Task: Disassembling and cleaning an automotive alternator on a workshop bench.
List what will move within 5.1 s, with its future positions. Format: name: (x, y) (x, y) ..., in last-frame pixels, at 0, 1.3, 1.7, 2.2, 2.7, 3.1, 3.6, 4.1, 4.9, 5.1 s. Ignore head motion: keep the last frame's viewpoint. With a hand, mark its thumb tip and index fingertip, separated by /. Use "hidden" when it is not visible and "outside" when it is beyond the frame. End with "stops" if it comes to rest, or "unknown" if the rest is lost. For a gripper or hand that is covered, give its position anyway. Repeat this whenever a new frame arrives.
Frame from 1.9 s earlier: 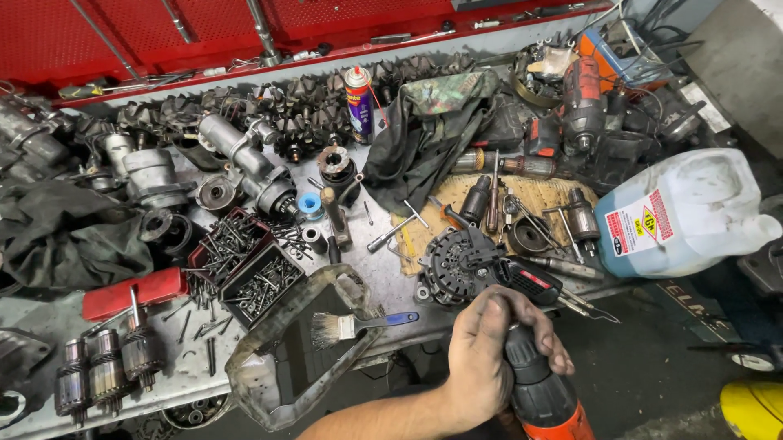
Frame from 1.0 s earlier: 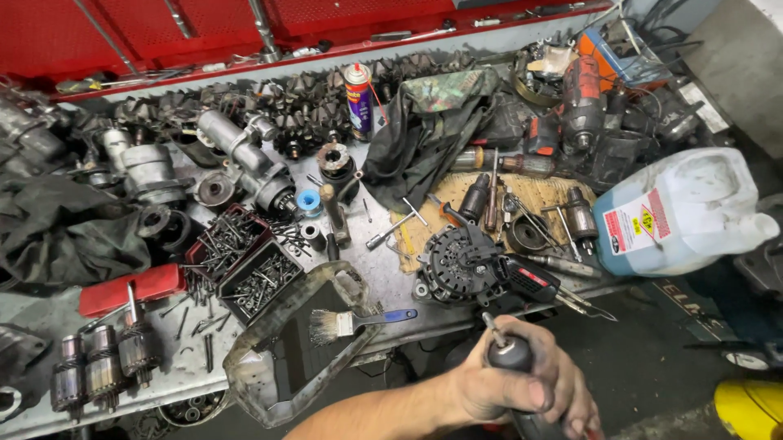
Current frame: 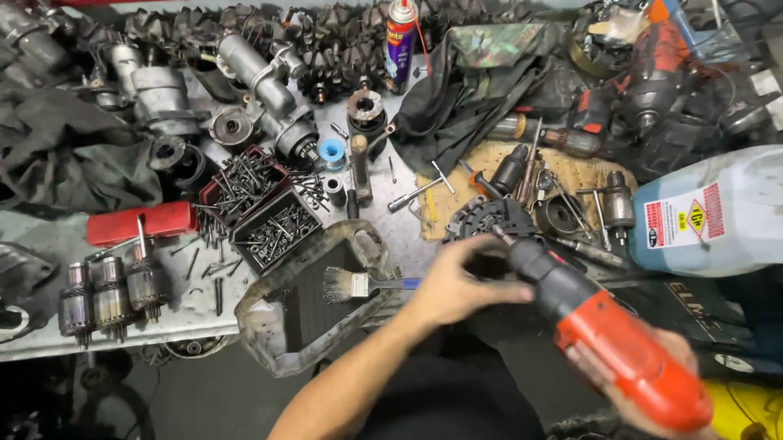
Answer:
orange cordless drill: (606, 339) (566, 231) (576, 223) (577, 230) (584, 233) (561, 240) (587, 230) (542, 342) (571, 230) (572, 237)
black and silver alternator: (487, 224) (490, 240) (493, 239) (496, 239) (495, 238) (489, 240) (470, 224) (470, 224) (485, 238) (484, 241)
left hand: (524, 298)/(520, 256) (483, 270)/(462, 208) (481, 271)/(465, 211) (485, 273)/(464, 213) (482, 271)/(463, 214) (481, 273)/(464, 213) (506, 249)/(485, 182) (494, 354)/(505, 336) (476, 282)/(446, 203) (474, 284)/(445, 205)
right hand: (619, 340)/(582, 335) (580, 280)/(561, 252) (596, 274)/(568, 233) (602, 272)/(578, 241) (623, 270)/(594, 241) (584, 266)/(561, 263) (600, 257)/(578, 238) (598, 326)/(564, 306) (604, 271)/(595, 263) (604, 276)/(595, 269)

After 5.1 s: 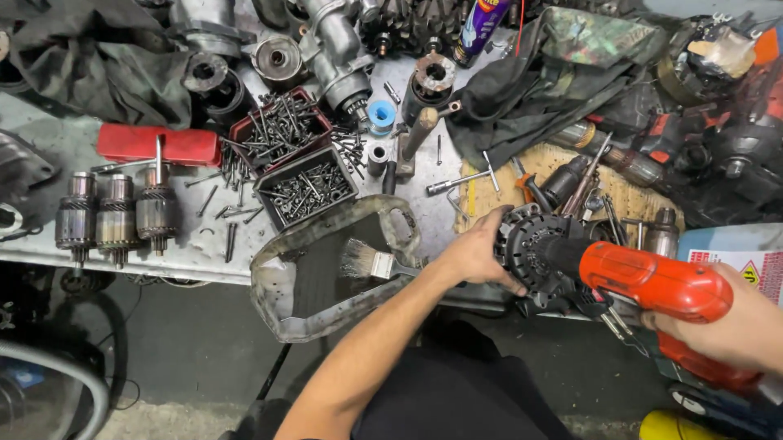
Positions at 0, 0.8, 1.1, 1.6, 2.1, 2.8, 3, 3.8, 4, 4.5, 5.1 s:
orange cordless drill: (636, 275) (620, 248) (615, 236) outside (723, 156) (698, 175) (703, 173) (652, 193) stops
dirty plastic wash tray: (334, 268) (334, 268) (334, 268) (334, 268) (334, 268) (334, 268) (334, 268) (320, 260) (322, 269) (323, 272) (366, 325)
blue-handled paintbrush: (383, 265) (383, 265) (383, 265) (383, 265) (383, 265) (383, 265) (383, 265) (366, 262) (365, 269) (365, 271) (407, 318)
left hand: (519, 297)/(504, 205) (517, 299)/(514, 209) (524, 291)/(518, 204) (474, 334)/(469, 292) (361, 369)/(354, 365) (419, 374)/(413, 370) (414, 367)/(407, 361) (256, 340)/(262, 322) (257, 346)/(260, 326) (264, 356)/(266, 331) (309, 422)/(311, 389)
right hand: (662, 324)/(653, 314) (634, 304)/(624, 279) (640, 290)/(618, 262) (737, 164)/outside (680, 174)/(695, 161) (663, 189)/(684, 175) (661, 187)/(698, 180) (639, 271)/(643, 253) (634, 275)/(636, 281) (610, 342)/(636, 348) (604, 431)/(607, 424)

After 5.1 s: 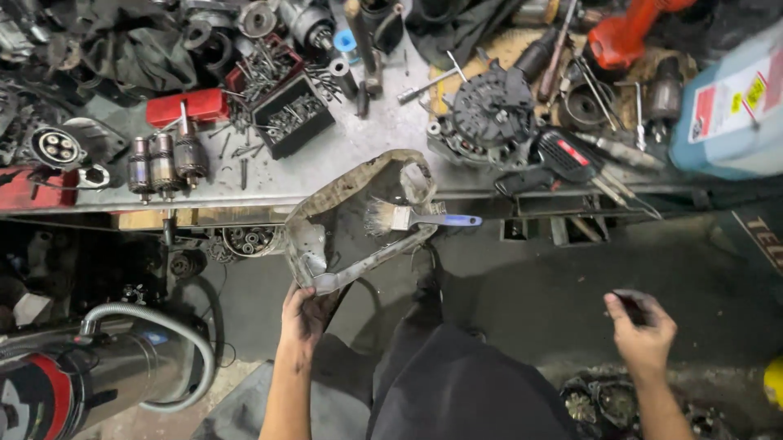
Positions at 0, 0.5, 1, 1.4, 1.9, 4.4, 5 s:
dirty plastic wash tray: (361, 221) (468, 273) (563, 331) (611, 365) (660, 415) (595, 325) (595, 325)
blue-handled paintbrush: (403, 218) (508, 296) (591, 376) (626, 415) outside (574, 337) (574, 337)
left hand: (311, 293)/(314, 270) (378, 322)/(385, 302) (476, 321)/(482, 299) (546, 318)/(554, 301) (636, 335)/(627, 322) unknown
right hand: (613, 302)/(617, 295) (615, 319)/(595, 301) (670, 397)/(663, 390) outside/(670, 438) outside (562, 361)/(562, 371) (525, 313)/(529, 323)

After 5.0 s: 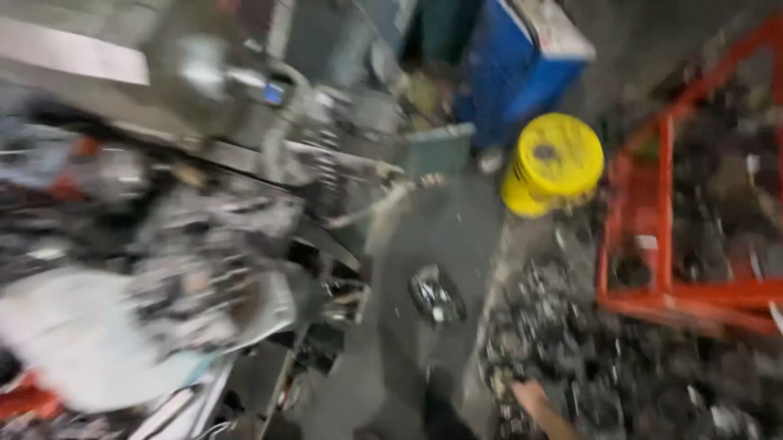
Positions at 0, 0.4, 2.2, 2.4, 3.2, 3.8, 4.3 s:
right hand: (512, 383)/(521, 395) outside unknown

